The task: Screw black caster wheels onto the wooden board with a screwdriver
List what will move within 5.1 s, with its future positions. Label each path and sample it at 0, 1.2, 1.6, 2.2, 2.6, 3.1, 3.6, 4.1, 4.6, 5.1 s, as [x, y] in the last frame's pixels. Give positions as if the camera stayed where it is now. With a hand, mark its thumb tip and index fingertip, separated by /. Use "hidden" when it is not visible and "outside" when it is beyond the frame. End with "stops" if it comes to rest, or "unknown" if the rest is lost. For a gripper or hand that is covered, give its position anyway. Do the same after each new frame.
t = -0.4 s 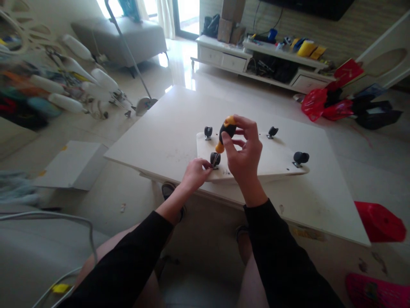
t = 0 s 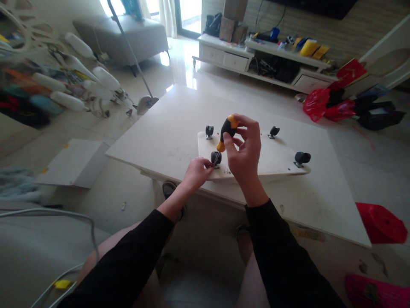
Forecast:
left hand: [211, 168]/[215, 168] [212, 168]/[213, 168] [211, 168]/[213, 167] [207, 166]/[208, 164] stops
right hand: [227, 136]/[232, 118] [226, 129]/[236, 109] [224, 129]/[229, 114] [226, 132]/[227, 114] [222, 133]/[230, 118] [224, 130]/[232, 118] [225, 133]/[229, 121] [226, 134]/[242, 125] [227, 136]/[229, 123] [225, 136]/[235, 122]

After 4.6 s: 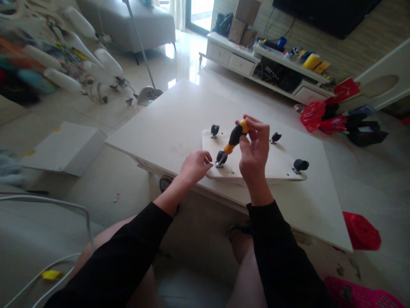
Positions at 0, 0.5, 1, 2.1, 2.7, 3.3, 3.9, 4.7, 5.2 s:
yellow and black screwdriver: [233, 140] [238, 142] [239, 143] [235, 142] [236, 141] [236, 140] [237, 142] [242, 143] [241, 141]
right hand: [240, 137]/[243, 124] [237, 136]/[248, 124] [234, 137]/[251, 125] [229, 140]/[244, 126] [236, 139]/[249, 126] [243, 136]/[248, 123] [234, 136]/[250, 126] [238, 135]/[254, 129] [242, 137]/[251, 127]

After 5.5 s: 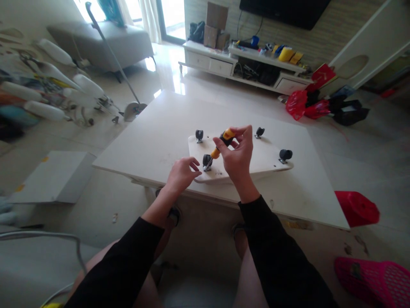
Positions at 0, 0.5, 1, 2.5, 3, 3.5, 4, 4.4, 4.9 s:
yellow and black screwdriver: [221, 145] [218, 146] [221, 143] [227, 142] [227, 144] [225, 143] [237, 142] [236, 142] [231, 143]
left hand: [200, 173]/[200, 168] [200, 173]/[200, 168] [201, 173]/[200, 167] [198, 168]/[197, 160] [197, 168]/[198, 159] [199, 170]/[201, 161] [199, 168]/[205, 157] [203, 165]/[208, 158] [204, 166]/[207, 161]
right hand: [214, 139]/[228, 133] [213, 141]/[225, 131] [215, 139]/[227, 131] [232, 134]/[246, 128] [227, 133]/[247, 131] [227, 136]/[242, 127] [239, 133]/[256, 122] [238, 135]/[253, 124] [230, 138]/[243, 126]

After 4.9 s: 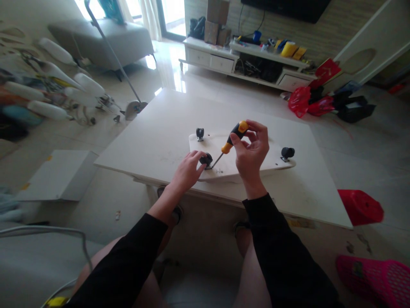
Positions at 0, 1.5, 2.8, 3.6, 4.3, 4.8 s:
right hand: [231, 136]/[244, 124] [229, 136]/[239, 122] [225, 134]/[232, 121] [228, 134]/[231, 120] [224, 136]/[236, 124] [222, 137]/[230, 121]

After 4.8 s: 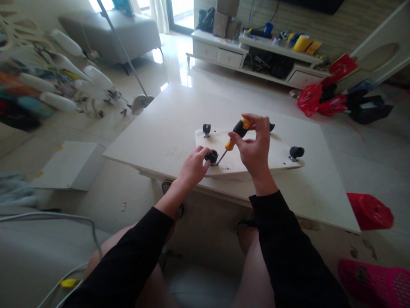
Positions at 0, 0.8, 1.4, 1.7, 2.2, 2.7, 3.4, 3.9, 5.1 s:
yellow and black screwdriver: [234, 139] [233, 137] [229, 134] [230, 135] [231, 134] [233, 136] [263, 132] [335, 155] [298, 180]
white wooden board: [238, 153] [238, 153] [238, 153] [238, 153] [238, 153] [238, 153] [238, 153] [238, 153] [249, 156]
left hand: [208, 161]/[213, 156] [209, 161]/[213, 157] [209, 161]/[213, 156] [209, 161]/[213, 156] [210, 161]/[213, 156] [209, 161]/[213, 155] [207, 160]/[210, 153] [201, 160]/[195, 156] [208, 162]/[208, 159]
right hand: [231, 133]/[241, 116] [232, 130]/[240, 115] [232, 130]/[236, 114] [234, 130]/[237, 117] [234, 132]/[237, 117] [239, 131]/[240, 116] [272, 124]/[293, 111] [349, 165]/[360, 168] [302, 185]/[304, 187]

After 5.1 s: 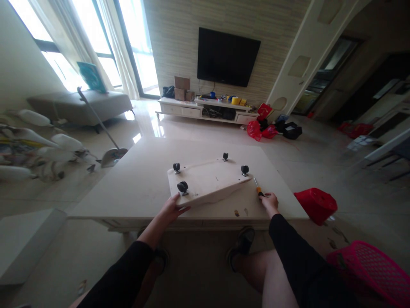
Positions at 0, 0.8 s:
left hand: [182, 194]/[181, 192] [152, 198]/[166, 192]
right hand: [262, 193]/[265, 194] [260, 184]/[256, 182]

